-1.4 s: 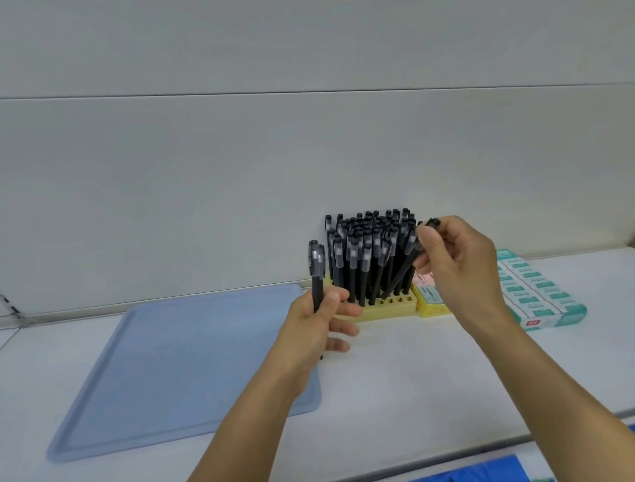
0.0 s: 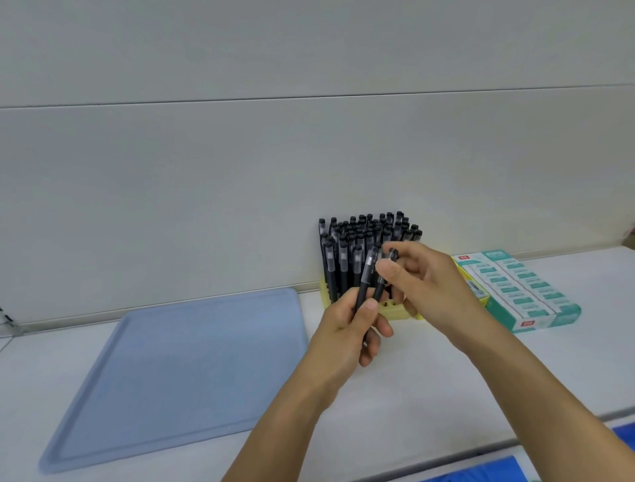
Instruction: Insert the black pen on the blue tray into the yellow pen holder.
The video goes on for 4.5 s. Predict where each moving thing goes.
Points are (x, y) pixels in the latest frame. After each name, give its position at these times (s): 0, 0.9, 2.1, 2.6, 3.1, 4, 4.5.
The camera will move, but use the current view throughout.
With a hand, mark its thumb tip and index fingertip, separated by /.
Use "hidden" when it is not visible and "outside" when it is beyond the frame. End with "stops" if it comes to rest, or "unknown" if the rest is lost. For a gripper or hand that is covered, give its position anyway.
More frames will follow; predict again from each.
black pen with clear cap: (378, 293) (396, 270) hidden hidden hidden hidden hidden
black pen with clear cap: (361, 295) (340, 293) (400, 270) hidden hidden hidden hidden
left hand: (375, 297)/(390, 299) (350, 293)/(365, 292) (361, 315)/(364, 306) (401, 295)/(333, 235) (381, 324)/(333, 275) (374, 316)/(351, 278) (374, 316)/(343, 280)
right hand: (378, 262)/(378, 246) (398, 249)/(408, 249) (400, 256)/(409, 271) (370, 266)/(389, 212) (427, 309)/(438, 250) (479, 301)/(504, 261) (473, 291)/(489, 272)

